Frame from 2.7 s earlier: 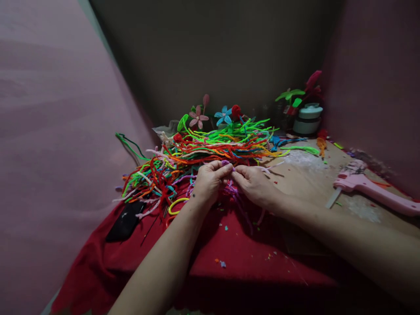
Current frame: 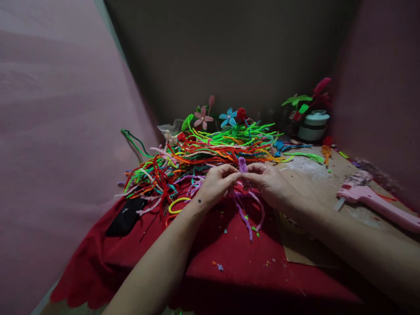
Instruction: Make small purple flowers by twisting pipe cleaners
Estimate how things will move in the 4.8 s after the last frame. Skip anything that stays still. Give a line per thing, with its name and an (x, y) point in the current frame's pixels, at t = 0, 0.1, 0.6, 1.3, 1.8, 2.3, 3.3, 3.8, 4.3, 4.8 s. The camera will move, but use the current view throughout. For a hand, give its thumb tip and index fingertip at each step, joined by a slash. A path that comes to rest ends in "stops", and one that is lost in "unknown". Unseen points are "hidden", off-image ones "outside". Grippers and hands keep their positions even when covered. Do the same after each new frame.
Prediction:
purple pipe cleaner petal: (242, 167) (242, 167) (242, 170) (234, 169) (231, 169) (230, 168) (236, 171) (238, 174) (241, 172) (243, 170)
left hand: (246, 175)/(241, 178) (246, 176)/(240, 180) (246, 175)/(243, 174) (240, 172)/(238, 176) (236, 171)/(232, 178) (238, 170)/(232, 179) (242, 181)/(239, 179) (239, 184)/(240, 188) (237, 179)/(240, 181) (240, 178)/(242, 180)
right hand: (241, 176)/(243, 176) (242, 175)/(242, 178) (244, 176)/(244, 181) (235, 180)/(235, 183) (233, 184)/(239, 195) (233, 181)/(239, 193) (240, 176)/(241, 178) (238, 179)/(245, 183) (242, 179)/(247, 183) (243, 176)/(245, 179)

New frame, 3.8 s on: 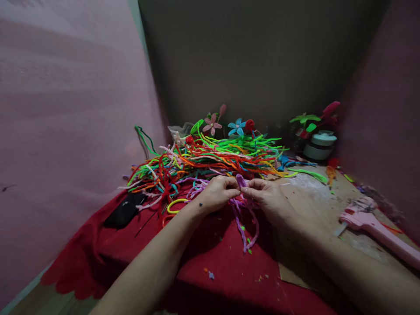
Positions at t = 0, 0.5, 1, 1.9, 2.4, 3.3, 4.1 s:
purple pipe cleaner petal: (241, 183) (244, 181) (246, 179) (249, 177) (247, 180) stops
scissors with yellow and red handles: (178, 207) (178, 207) (178, 207) (178, 207) (196, 217) (222, 211) (222, 207)
left hand: (241, 193)/(241, 197) (239, 187)/(242, 190) (242, 187)/(244, 189) (208, 188)/(213, 189) (192, 220)/(188, 221) (205, 219)/(210, 224) (203, 219)/(208, 220)
right hand: (240, 188)/(247, 193) (244, 188)/(249, 193) (245, 185)/(248, 189) (247, 184)/(248, 189) (244, 189)/(250, 193) (250, 187)/(254, 190) (246, 190)/(247, 187)

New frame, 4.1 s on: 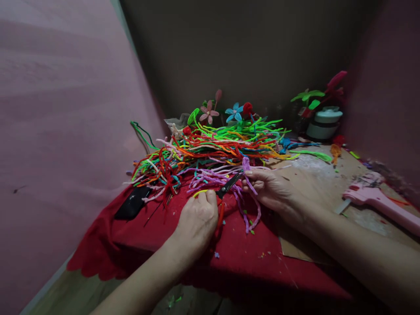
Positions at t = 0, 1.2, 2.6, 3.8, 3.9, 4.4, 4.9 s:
purple pipe cleaner petal: (246, 166) (245, 168) (240, 173) (236, 184) (236, 184) (237, 182) (237, 175)
scissors with yellow and red handles: (221, 192) (226, 196) (182, 200) stops
left hand: (205, 205)/(210, 206) (215, 214)/(218, 210) (245, 166)/(240, 172) (236, 176)/(233, 181) (236, 174)/(232, 180) (237, 173)/(234, 180) (236, 165)/(231, 176)
right hand: (245, 175)/(245, 172) (244, 177)/(247, 172) (240, 179)/(245, 184) (235, 190)/(246, 199) (235, 189)/(246, 199) (235, 186)/(247, 195) (239, 182)/(238, 189)

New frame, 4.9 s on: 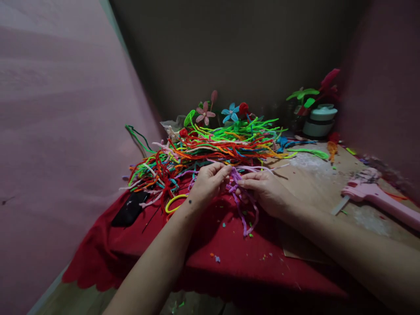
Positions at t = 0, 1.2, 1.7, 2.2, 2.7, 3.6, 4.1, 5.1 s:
left hand: (233, 166)/(229, 178) (236, 183)/(238, 181) (235, 184)/(239, 184) (234, 186)/(238, 182) (237, 180)/(240, 179) (239, 170)/(237, 177) (244, 184)/(240, 191) (240, 174)/(235, 180)
right hand: (237, 184)/(237, 190) (237, 188)/(240, 183) (237, 193)/(239, 185) (236, 190)/(239, 185) (236, 185)/(239, 183) (236, 186)/(235, 188) (238, 177)/(240, 182) (238, 183)/(235, 185)

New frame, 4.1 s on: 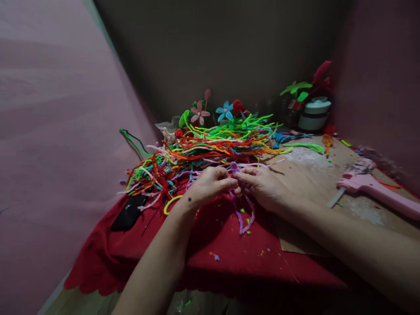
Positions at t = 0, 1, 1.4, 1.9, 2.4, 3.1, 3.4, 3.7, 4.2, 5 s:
purple pipe cleaner petal: (234, 170) (231, 177) (232, 174) (232, 177) (232, 173) (231, 172) (236, 166) (241, 168) stops
left hand: (239, 182)/(236, 189) (235, 172)/(231, 178) (238, 173)/(236, 175) (235, 171)/(231, 177) (240, 173)/(233, 178) (239, 175)/(228, 181) (239, 175)/(233, 179) (239, 177)/(234, 176) (241, 176)/(236, 172) (239, 173)/(237, 179)

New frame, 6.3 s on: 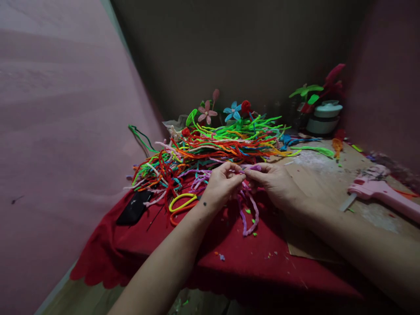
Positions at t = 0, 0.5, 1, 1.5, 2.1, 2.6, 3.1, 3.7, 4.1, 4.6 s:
purple pipe cleaner petal: (254, 169) (254, 169) (251, 175) (253, 173) (254, 167) (254, 168) (255, 171) (268, 165) (306, 157) (309, 157)
left hand: (249, 176)/(243, 173) (249, 174)/(245, 174) (243, 176)/(241, 180) (242, 180)/(241, 181) (234, 160)/(241, 177) (245, 176)/(243, 185) (249, 178)/(247, 189) (258, 166)/(255, 173) (294, 159)/(292, 159) (237, 153)/(238, 153)
right hand: (244, 171)/(245, 177) (243, 171)/(244, 175) (245, 176)/(241, 178) (245, 175)/(245, 180) (246, 172)/(245, 174) (246, 171)/(248, 175) (245, 176)/(245, 177) (254, 208)/(242, 203) (248, 219)/(250, 225) (249, 224)/(246, 230)

